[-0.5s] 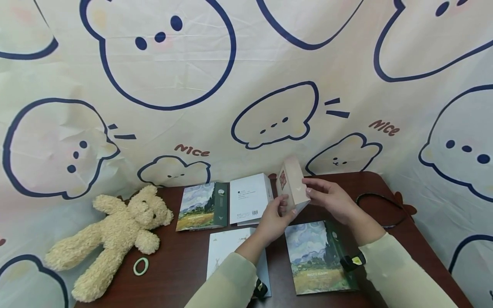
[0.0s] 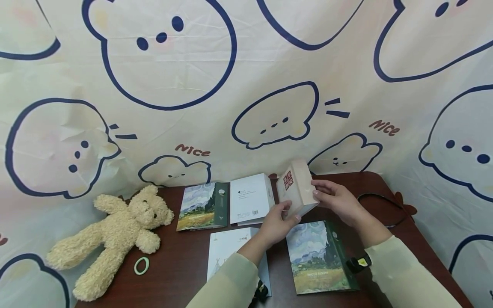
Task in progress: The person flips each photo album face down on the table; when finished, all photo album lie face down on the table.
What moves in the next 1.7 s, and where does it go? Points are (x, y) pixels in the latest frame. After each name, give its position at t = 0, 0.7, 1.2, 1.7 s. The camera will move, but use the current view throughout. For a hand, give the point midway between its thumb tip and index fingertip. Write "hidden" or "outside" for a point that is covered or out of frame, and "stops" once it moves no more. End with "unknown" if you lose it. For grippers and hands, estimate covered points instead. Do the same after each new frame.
beige photo album with red characters: (297, 187) (302, 193) stops
right hand: (307, 188) (317, 193) (319, 198) (319, 201)

